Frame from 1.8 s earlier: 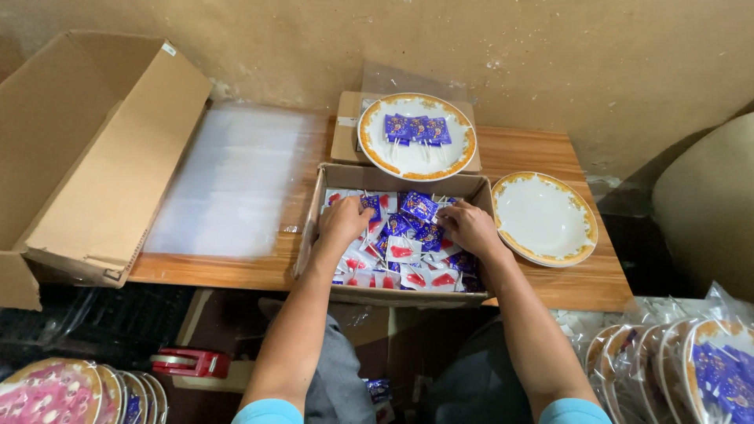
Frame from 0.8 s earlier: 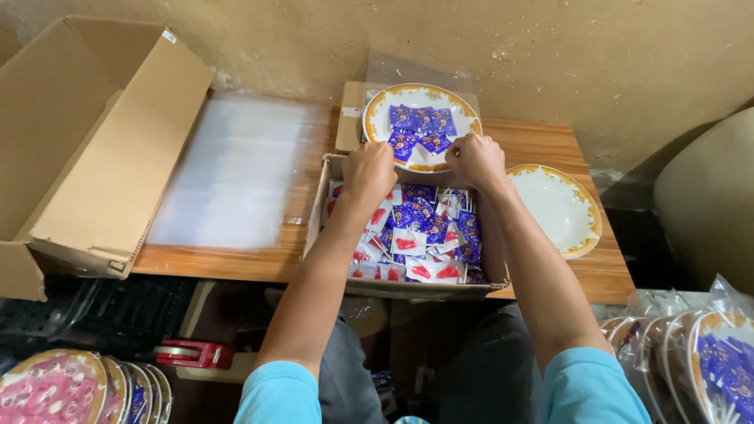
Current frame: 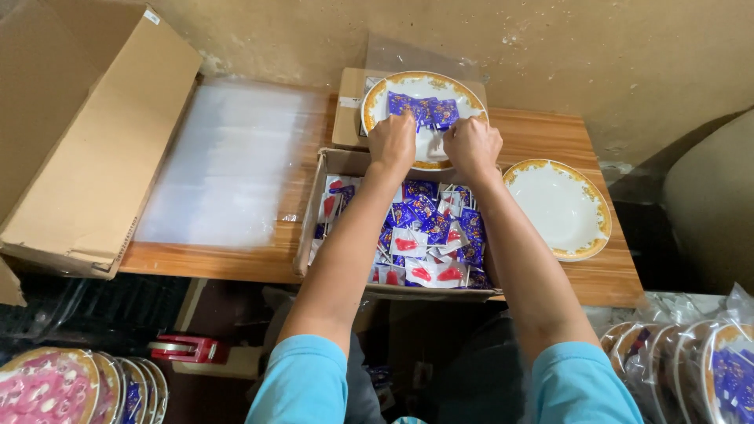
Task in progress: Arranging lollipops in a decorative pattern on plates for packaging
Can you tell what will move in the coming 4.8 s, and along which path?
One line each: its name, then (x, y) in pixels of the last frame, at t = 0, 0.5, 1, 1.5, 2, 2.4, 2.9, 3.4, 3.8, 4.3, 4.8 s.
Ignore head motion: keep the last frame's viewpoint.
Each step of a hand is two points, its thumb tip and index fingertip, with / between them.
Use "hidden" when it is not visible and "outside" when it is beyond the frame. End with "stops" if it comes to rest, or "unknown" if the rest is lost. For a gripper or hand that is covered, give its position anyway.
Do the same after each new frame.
purple wrapped lollipop: hidden hidden hidden (371, 182) (372, 176) (376, 182) (381, 184) (380, 191) (378, 193) (390, 151) (404, 148)
purple wrapped lollipop: hidden hidden hidden hidden hidden hidden hidden (449, 202) (445, 201) (447, 156) (434, 111)
left hand: (408, 134)/(408, 130) (361, 168)/(360, 166) (370, 235)/(365, 221) (358, 206)/(357, 206) (358, 208)/(358, 203) (357, 211)/(359, 209) (355, 212)/(359, 211) (354, 214)/(357, 211) (353, 216)/(355, 214) (366, 187)/(371, 184) (391, 171)/(394, 167)
right hand: (450, 133)/(454, 136) (464, 187)/(464, 188) (444, 228)/(445, 223) (450, 220)/(443, 212) (460, 196)/(461, 195) (447, 214)/(451, 212) (441, 230)/(456, 238) (453, 221)/(463, 220) (452, 223)/(455, 215) (476, 176)/(481, 172) (468, 130)/(465, 135)

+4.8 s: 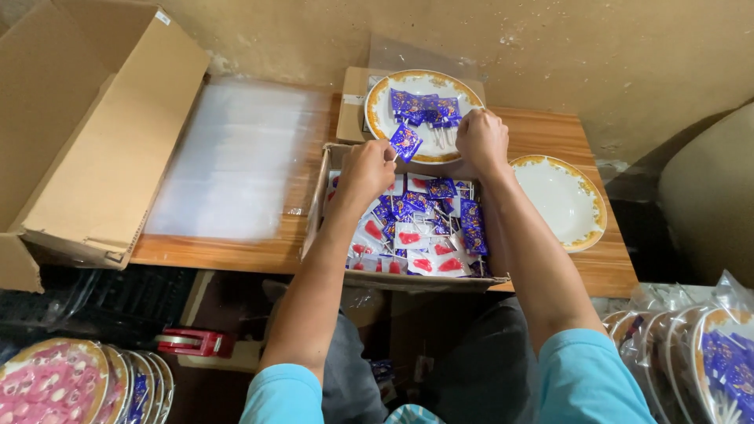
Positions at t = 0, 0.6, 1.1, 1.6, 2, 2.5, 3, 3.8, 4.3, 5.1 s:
purple wrapped lollipop: (405, 143) (424, 112) (427, 106) (426, 118) (426, 118) (426, 118) (426, 118) hidden hidden hidden
purple wrapped lollipop: (434, 108) (447, 108) (450, 99) (449, 112) (449, 112) (449, 112) (449, 112) hidden hidden hidden
purple wrapped lollipop: hidden hidden hidden hidden hidden (370, 176) (393, 141) (412, 115) stops
purple wrapped lollipop: hidden hidden hidden hidden hidden (426, 183) (443, 133) (453, 112) stops
left hand: (393, 165)/(395, 161) (425, 133)/(425, 130) (415, 127)/(417, 129) (368, 184)/(372, 184) (393, 209)/(384, 210) (357, 207)/(357, 206) (380, 175)/(384, 175) (415, 142)/(417, 135) (391, 132)/(397, 126) (390, 207)/(388, 194)
right hand: (467, 126)/(463, 131) (453, 128)/(454, 128) (455, 116)/(454, 116) (471, 181)/(463, 177) (461, 202)/(456, 193) (459, 202)/(460, 197) (465, 144)/(466, 147) (465, 127)/(465, 127) (478, 143)/(473, 138) (451, 203)/(447, 194)

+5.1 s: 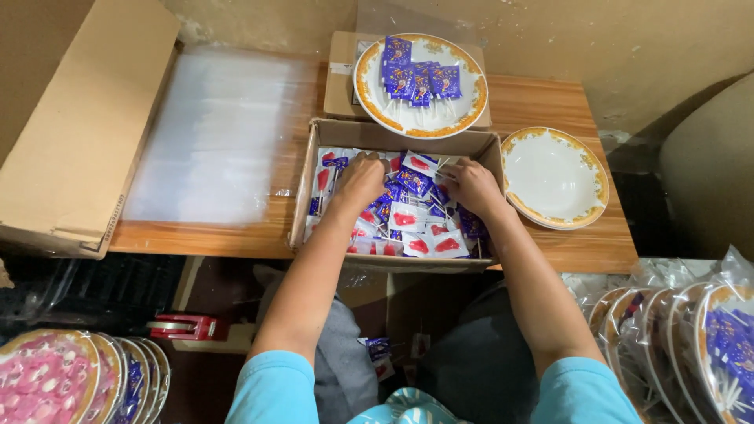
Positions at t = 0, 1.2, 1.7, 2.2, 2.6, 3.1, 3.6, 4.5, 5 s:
purple wrapped lollipop: hidden (383, 136) (384, 114) (413, 89) (405, 76) stops
purple wrapped lollipop: (421, 163) (434, 117) (446, 84) (447, 78) stops
purple wrapped lollipop: hidden hidden hidden hidden hidden hidden hidden (453, 166) (442, 134)
left hand: (381, 187)/(378, 173) (357, 161)/(359, 157) (370, 146)/(370, 137) (399, 113)/(402, 103) (367, 104)/(367, 103) (346, 169)/(344, 163) (344, 182)/(352, 170) (348, 176)/(343, 169) (351, 174)/(351, 173)
right hand: (444, 181)/(440, 172) (461, 143)/(465, 148) (458, 105)/(458, 107) (464, 96)/(463, 97) (461, 104)/(462, 106) (449, 178)/(431, 165) (445, 184)/(441, 178) (473, 177)/(476, 174) (463, 165)/(461, 158)

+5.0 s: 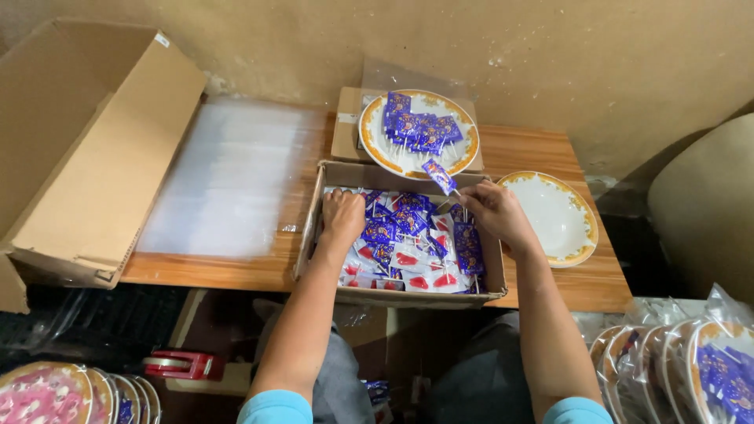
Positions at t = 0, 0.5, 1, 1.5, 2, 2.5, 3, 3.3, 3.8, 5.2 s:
purple wrapped lollipop: (439, 177) (440, 147) (444, 127) (442, 128) (443, 127) (443, 127) (443, 127) (443, 127) (443, 127) hidden
purple wrapped lollipop: (372, 200) (377, 178) (411, 141) (418, 131) (413, 124) (413, 124) (413, 124) (413, 124) (413, 124) hidden
purple wrapped lollipop: hidden hidden hidden hidden hidden hidden hidden (461, 212) (456, 161) (439, 146)
purple wrapped lollipop: hidden hidden hidden hidden hidden hidden hidden hidden (361, 199) (414, 125)
left hand: (356, 212)/(355, 211) (356, 195)/(356, 186) (396, 165)/(397, 160) (401, 138)/(402, 133) (353, 174)/(355, 176) (352, 211)/(357, 208) (349, 197)/(356, 199) (357, 197)/(362, 203) (335, 205)/(342, 195) (378, 149)/(382, 145)
right hand: (460, 204)/(458, 198) (459, 161)/(460, 162) (464, 138)/(465, 140) (443, 144)/(444, 144) (461, 183)/(457, 182) (449, 223)/(439, 205) (454, 222)/(456, 218) (488, 219)/(489, 218) (479, 183)/(480, 176) (461, 160)/(457, 155)

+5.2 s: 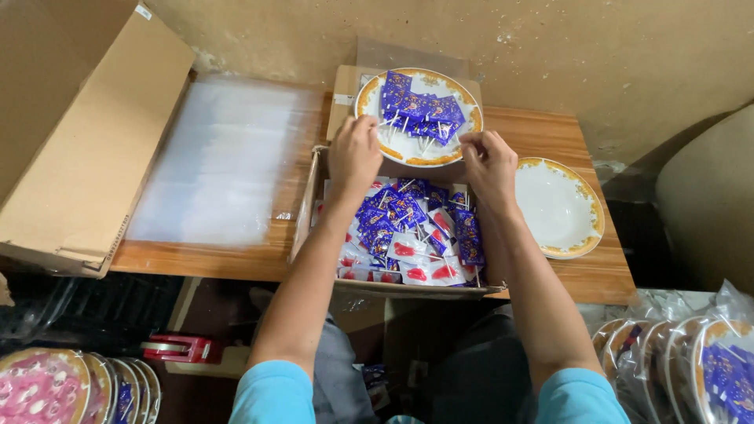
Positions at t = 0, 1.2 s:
left hand: (374, 133)/(377, 128) (346, 199)/(345, 196)
right hand: (462, 146)/(458, 140) (447, 197)/(447, 191)

